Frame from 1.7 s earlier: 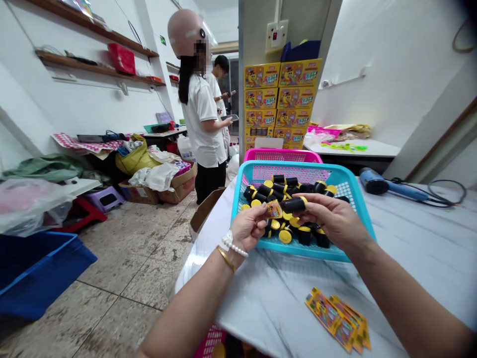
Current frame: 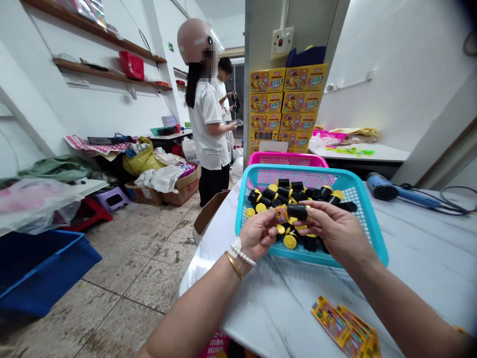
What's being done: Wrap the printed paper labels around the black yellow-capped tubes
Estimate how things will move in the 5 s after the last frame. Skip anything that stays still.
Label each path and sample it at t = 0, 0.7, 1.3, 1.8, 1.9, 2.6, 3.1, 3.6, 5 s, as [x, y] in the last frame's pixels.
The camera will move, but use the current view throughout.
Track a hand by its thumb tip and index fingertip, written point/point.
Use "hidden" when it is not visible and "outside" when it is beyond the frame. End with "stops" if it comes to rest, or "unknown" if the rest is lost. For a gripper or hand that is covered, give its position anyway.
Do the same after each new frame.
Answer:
yellow printed label sleeve: [281, 213] [280, 218] [283, 217] [280, 227] [282, 225] [281, 222] [284, 226] [289, 228] hidden
black yellow-capped tube: [297, 212] [293, 222] [299, 220] [286, 226] [287, 225] [285, 222] [288, 227] [292, 229] hidden
left hand: [277, 208]/[280, 213] [278, 209]/[277, 218] [280, 208]/[277, 205] [289, 220]/[290, 220] [290, 220]/[288, 221] [288, 213]/[285, 220] [293, 222]/[289, 222] [290, 214]/[284, 229] [286, 212]/[281, 222]
right hand: [306, 207]/[302, 205] [296, 223]/[292, 211] [303, 221]/[295, 205] [297, 230]/[290, 218] [297, 230]/[290, 220] [289, 228]/[290, 216] [291, 225]/[289, 220] [297, 227]/[296, 220] [305, 241]/[289, 238]

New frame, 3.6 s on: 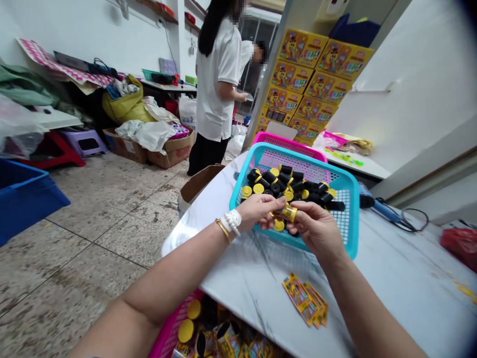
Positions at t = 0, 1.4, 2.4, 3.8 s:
yellow printed label sleeve: hidden hidden [302, 296] [288, 205]
right hand: [295, 212]/[293, 206] [294, 226]/[279, 221] [301, 275]/[301, 282] [295, 203]/[287, 211]

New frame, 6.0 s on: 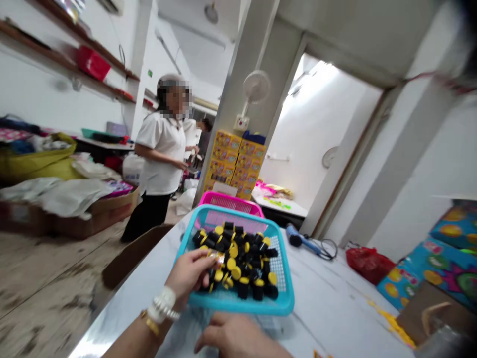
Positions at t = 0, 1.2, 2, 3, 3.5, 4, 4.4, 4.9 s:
yellow printed label sleeve: [215, 258] [221, 264] [227, 265] [224, 268] [226, 268] [229, 266] [225, 274] [229, 274]
black yellow-capped tube: hidden [242, 267] [240, 266] [229, 269] [230, 269] [232, 267] [228, 275] [231, 274]
left hand: [222, 254]/[220, 259] [221, 256]/[220, 260] [225, 256]/[225, 267] [229, 272]/[226, 261] [237, 272]/[236, 261] [231, 262]/[228, 255] [230, 259]/[227, 266] [231, 259]/[223, 277]
right hand: outside [243, 268]/[244, 258] [239, 269]/[248, 263] [238, 277]/[233, 265] [237, 277]/[235, 267] [233, 276]/[234, 266] [231, 276]/[230, 274] [232, 283]/[229, 268]

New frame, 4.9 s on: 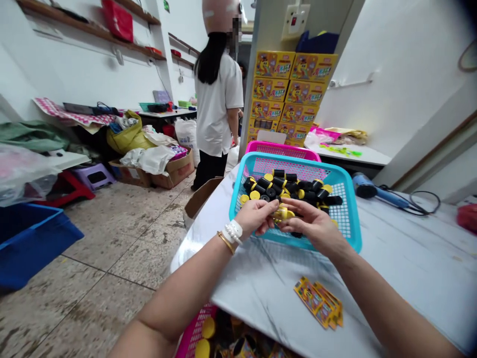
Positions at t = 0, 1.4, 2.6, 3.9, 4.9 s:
yellow printed label sleeve: [281, 213] [283, 344] hidden hidden hidden
black yellow-capped tube: [284, 213] [284, 345] hidden hidden hidden
yellow printed label sleeve: hidden hidden [285, 221] [291, 214] [271, 200]
left hand: [283, 200]/[274, 215] [287, 202]/[280, 215] [287, 217]/[286, 214] [285, 213]/[285, 216] [270, 195]/[270, 198]
right hand: [285, 220]/[281, 208] outside [286, 219]/[288, 204] [292, 220]/[293, 224] [295, 202]/[294, 195]

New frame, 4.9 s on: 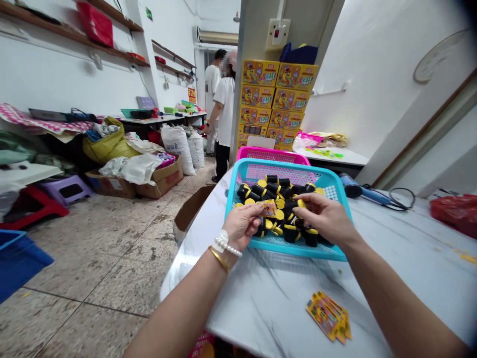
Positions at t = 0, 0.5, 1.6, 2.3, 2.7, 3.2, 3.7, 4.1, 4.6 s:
yellow printed label sleeve: [268, 208] [267, 208] [283, 223] [298, 242] stops
black yellow-capped tube: [294, 205] [283, 207] [292, 225] [304, 245] [302, 241] stops
left hand: [267, 203]/[268, 206] [265, 203]/[265, 207] [292, 224]/[285, 220] [310, 242]/[306, 239] [307, 237]/[303, 232] [308, 250]/[310, 242] [307, 248]/[307, 238] [308, 243]/[299, 235] [306, 228]/[295, 237]
right hand: [292, 208]/[291, 201] [287, 208]/[284, 202] [295, 233]/[292, 211] [311, 253]/[311, 242] [306, 252]/[308, 238] [309, 242]/[305, 242] [309, 242]/[305, 240] [307, 243]/[305, 238] [307, 251]/[305, 232]

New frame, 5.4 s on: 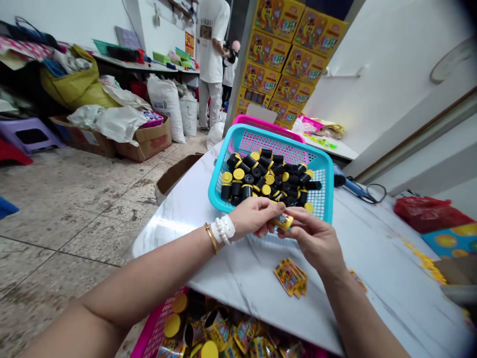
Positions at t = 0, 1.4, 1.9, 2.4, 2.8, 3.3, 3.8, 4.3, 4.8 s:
black yellow-capped tube: hidden hidden hidden hidden [266, 187] [280, 214] [280, 217] [283, 242] [272, 242]
left hand: [294, 206]/[280, 221] [258, 175]/[254, 186] [257, 177]/[254, 186] [263, 189]/[261, 188] [272, 199]/[270, 187] [277, 222]/[285, 213] [278, 222]/[282, 216] [293, 251]/[280, 237] [289, 223]/[276, 231]
right hand: [288, 228]/[289, 213] [274, 207]/[272, 208] [259, 203]/[261, 200] [261, 202]/[270, 202] [278, 201]/[270, 188] [287, 208]/[290, 217] [286, 214]/[288, 215] [275, 241]/[277, 239] [286, 271]/[282, 272]

